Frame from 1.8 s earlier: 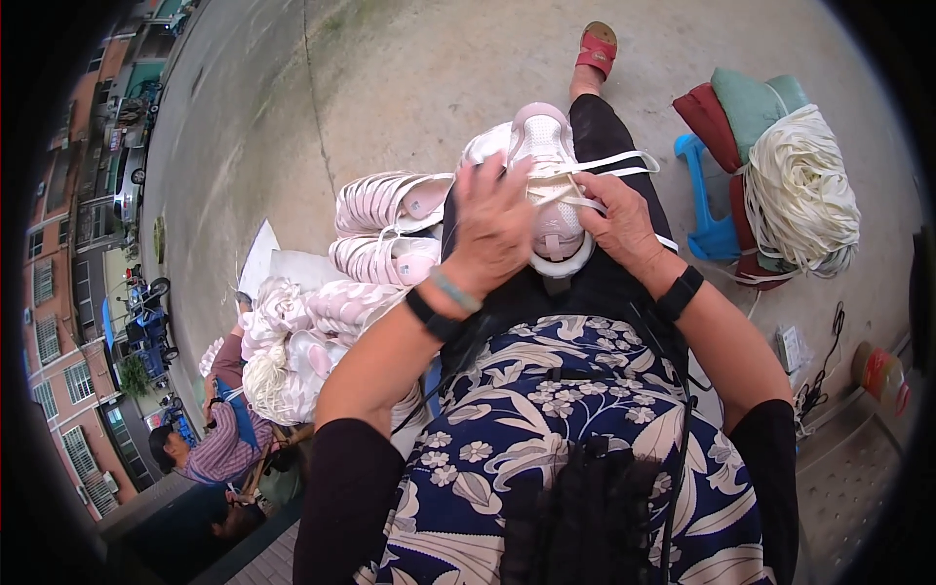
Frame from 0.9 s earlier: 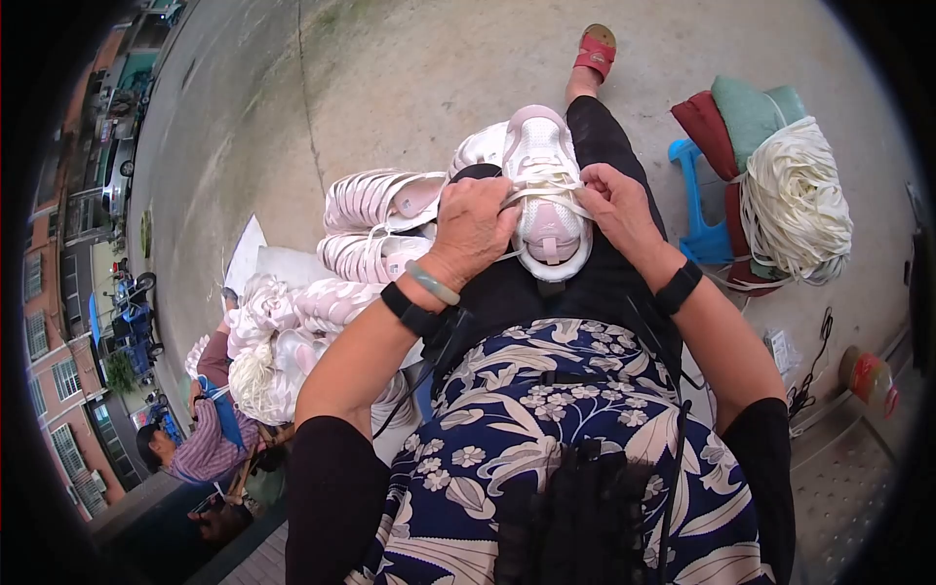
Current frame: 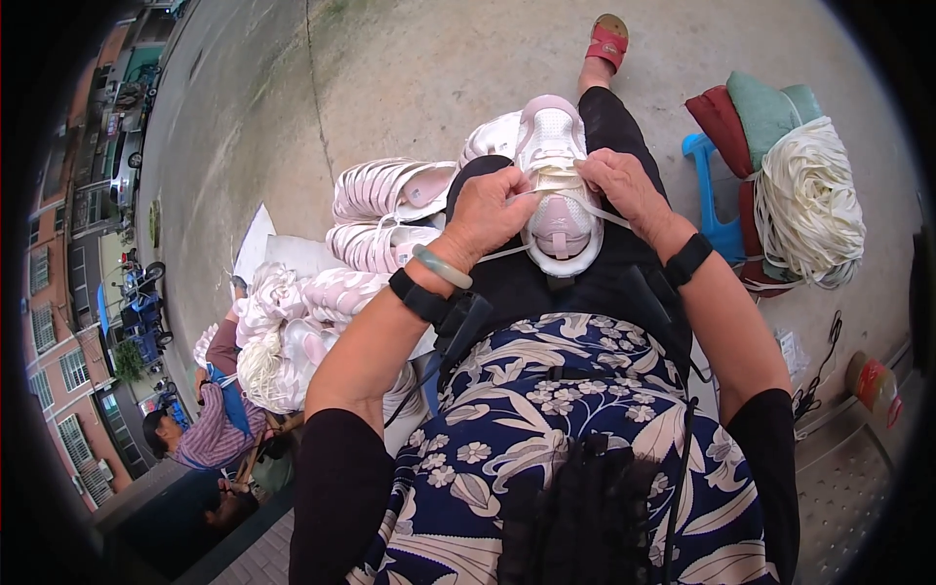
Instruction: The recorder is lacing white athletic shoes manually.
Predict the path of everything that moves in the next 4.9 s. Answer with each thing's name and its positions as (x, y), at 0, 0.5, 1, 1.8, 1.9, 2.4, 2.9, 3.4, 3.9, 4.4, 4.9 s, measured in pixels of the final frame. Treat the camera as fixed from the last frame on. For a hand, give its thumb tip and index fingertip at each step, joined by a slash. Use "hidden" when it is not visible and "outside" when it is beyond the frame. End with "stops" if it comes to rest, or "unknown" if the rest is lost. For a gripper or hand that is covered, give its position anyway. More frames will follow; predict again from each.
white flat shoelace: (556, 180) (549, 183) (550, 186) (554, 188) (555, 187) (556, 187) (505, 252) (642, 188) (661, 192) (551, 183) (526, 186)
left hand: (531, 198)/(522, 198) (508, 207)/(503, 207) (501, 232)/(497, 232) (418, 249)/(420, 253) (410, 258)/(413, 263) (325, 273)/(326, 278) (439, 234)/(450, 213) (604, 225)/(621, 216) (621, 218)/(624, 209) (311, 155)/(322, 139) (228, 213)/(233, 208)
right hand: (577, 168)/(585, 182) (569, 175)/(587, 179) (598, 211)/(606, 214) (685, 226)/(681, 218) (694, 235)/(690, 227) (764, 299)/(762, 289) (550, 214)/(505, 187) (863, 186)/(835, 141) (884, 239)/(876, 206) (857, 247)/(852, 227) (846, 247)/(842, 229)

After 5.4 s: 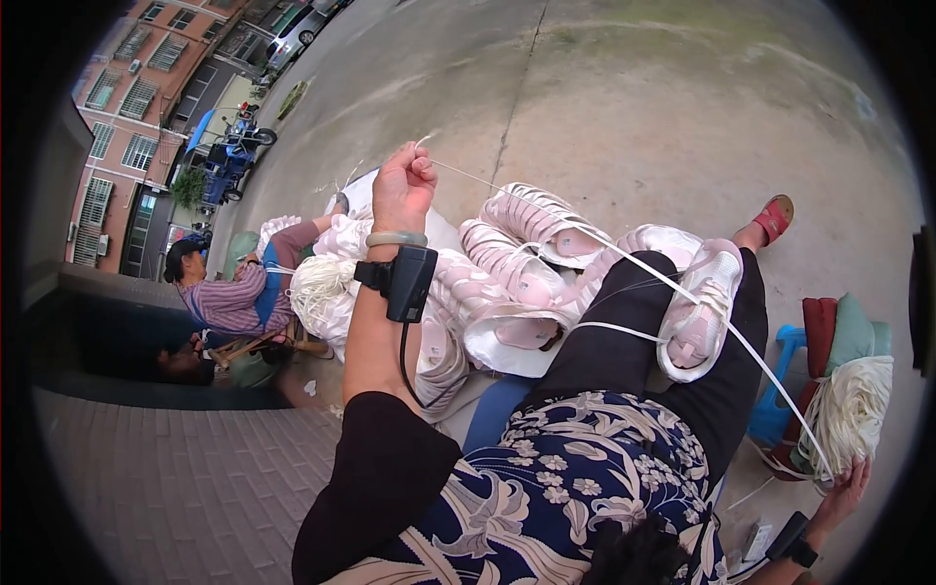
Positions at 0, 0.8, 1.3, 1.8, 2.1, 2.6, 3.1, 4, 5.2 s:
white flat shoelace: (698, 298) (715, 307) (717, 309) (715, 310) (713, 308) (715, 308) (718, 311) (717, 304) (729, 321)
left hand: (410, 141)/(409, 144) (684, 306)/(681, 307) (688, 322)/(688, 311) (690, 317)/(686, 306) (688, 317)/(687, 304) (688, 317)/(687, 305) (694, 319)/(694, 315) (698, 317)/(702, 310) (697, 314)/(703, 309)
right hand: (861, 467)/(866, 455) (770, 352)/(764, 353) (745, 338)/(742, 330) (708, 335)/(727, 321) (708, 340)/(720, 328) (714, 343)/(721, 330) (721, 352)/(725, 339) (716, 332)/(720, 320) (763, 394)/(766, 394)

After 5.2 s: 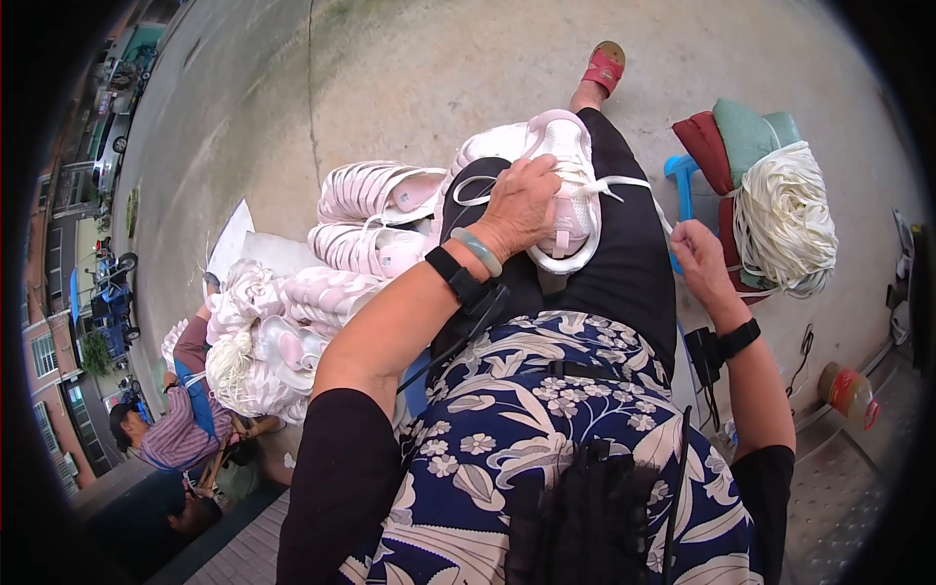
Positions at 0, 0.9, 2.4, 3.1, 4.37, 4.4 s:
white flat shoelace: (588, 186) (567, 190) (564, 181) (560, 172) stops
left hand: (548, 198)/(552, 189) (529, 204)/(503, 194) (541, 212)/(533, 191) (544, 211)/(549, 190) (531, 204)/(535, 191) (531, 205)/(536, 190)
right hand: (672, 238)/(674, 236) (695, 244)/(698, 247) (602, 189)/(595, 172) (579, 213)/(573, 204) (573, 200)/(571, 189) (572, 200)/(571, 189)

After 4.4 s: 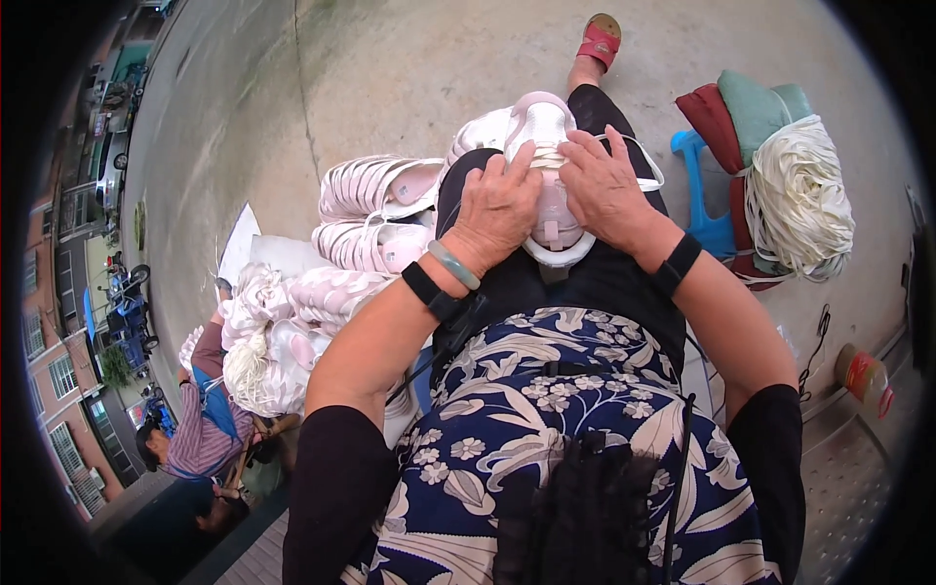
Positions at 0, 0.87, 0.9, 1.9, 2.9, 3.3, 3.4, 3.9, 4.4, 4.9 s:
white flat shoelace: (551, 158) (549, 160) (549, 160) (555, 172) (541, 182) (547, 181) (547, 181) (551, 181) stops
left hand: (526, 195)/(530, 180) (542, 182)/(538, 169) (541, 181)/(536, 171) (511, 188)/(509, 175) (362, 234)/(362, 235) (349, 226)/(345, 232) (327, 228)/(324, 234) (272, 209)/(279, 215) (513, 193)/(515, 210) (510, 176)/(514, 190)
right hand: (570, 187)/(568, 176) (571, 185)/(568, 176) (572, 185)/(569, 178) (591, 143)/(585, 133) (596, 194)/(602, 197) (667, 184)/(672, 183) (711, 187)/(709, 184) (830, 156)/(828, 158) (618, 209)/(611, 210) (612, 171)/(606, 185)

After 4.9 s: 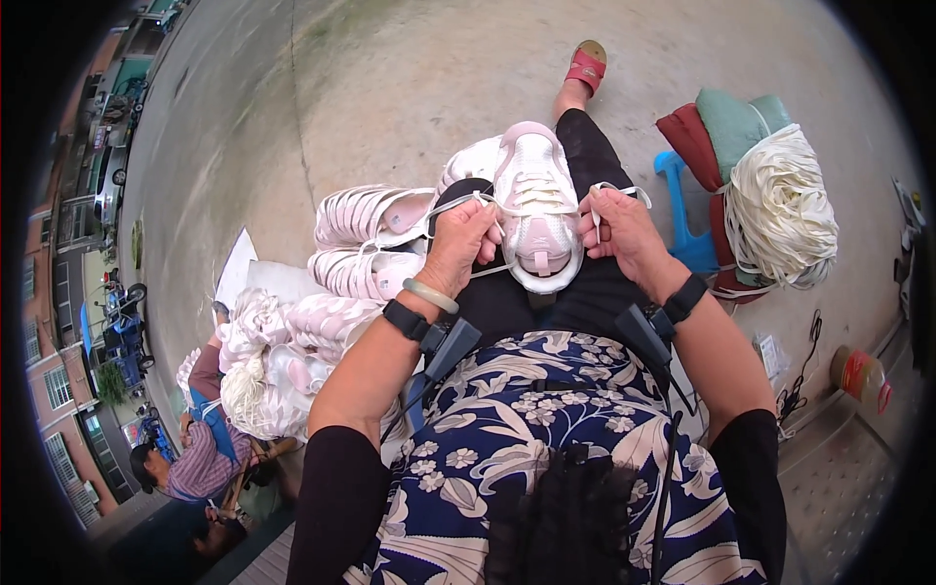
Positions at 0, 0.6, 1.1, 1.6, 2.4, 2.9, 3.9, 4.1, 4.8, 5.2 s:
white flat shoelace: (537, 208) (540, 206) (539, 207) (541, 206) (539, 194) (532, 198) (527, 190) (532, 190) (540, 207) (538, 211)
left hand: (495, 208)/(499, 221) (499, 211)/(497, 224) (504, 211)/(501, 224) (507, 212)/(495, 220) (516, 214)/(507, 217) (532, 243)/(509, 209) (519, 229)/(517, 207) (521, 232)/(518, 208) (487, 211)/(477, 194) (486, 200)/(499, 206)
right hand: (591, 198)/(586, 212) (614, 199)/(605, 197) (604, 199)/(601, 199) (584, 207)/(584, 201) (560, 207)/(569, 206) (561, 215)/(567, 214) (530, 215)/(533, 218) (555, 226)/(561, 235) (656, 258)/(649, 246) (594, 261)/(592, 240)

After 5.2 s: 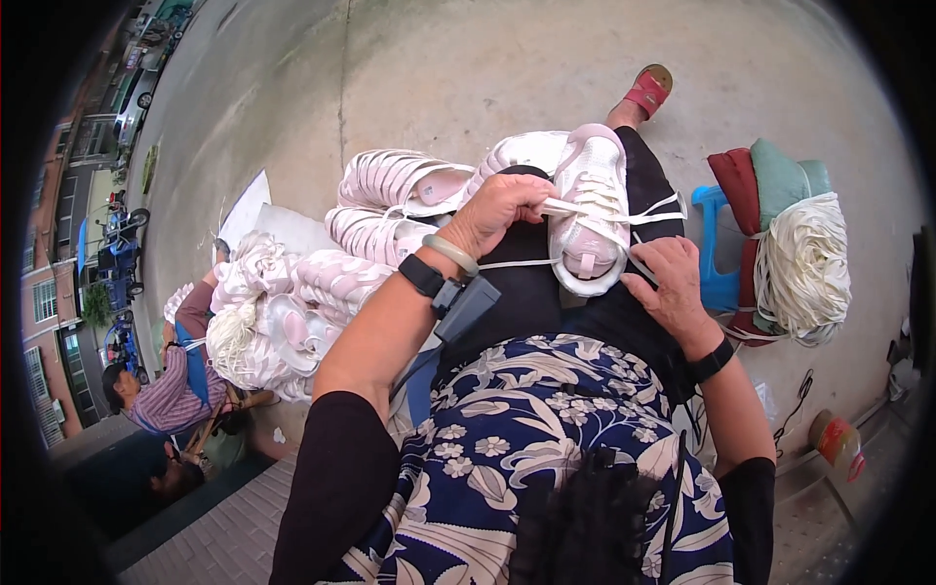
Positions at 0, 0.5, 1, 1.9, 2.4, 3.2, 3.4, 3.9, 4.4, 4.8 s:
white flat shoelace: (594, 214) (595, 216) (600, 215) (620, 209) (620, 209) (569, 213) (570, 213) (581, 211) (575, 217) (580, 222)
left hand: (546, 189)/(556, 199) (557, 230)/(546, 224) (569, 223)/(559, 214) (603, 232)/(605, 224) (609, 229)/(605, 220) (357, 245)/(359, 235) (374, 250)/(375, 242) (528, 230)/(539, 206) (506, 238)/(513, 239) (508, 243)/(505, 241)
right hand: (635, 275)/(638, 254) (669, 286)/(673, 285) (698, 318)/(701, 322) (607, 251)/(627, 228) (616, 241)/(618, 232) (615, 245)/(617, 225) (617, 244)/(619, 225) (610, 250)/(624, 218) (601, 252)/(614, 212) (616, 267)/(620, 240)

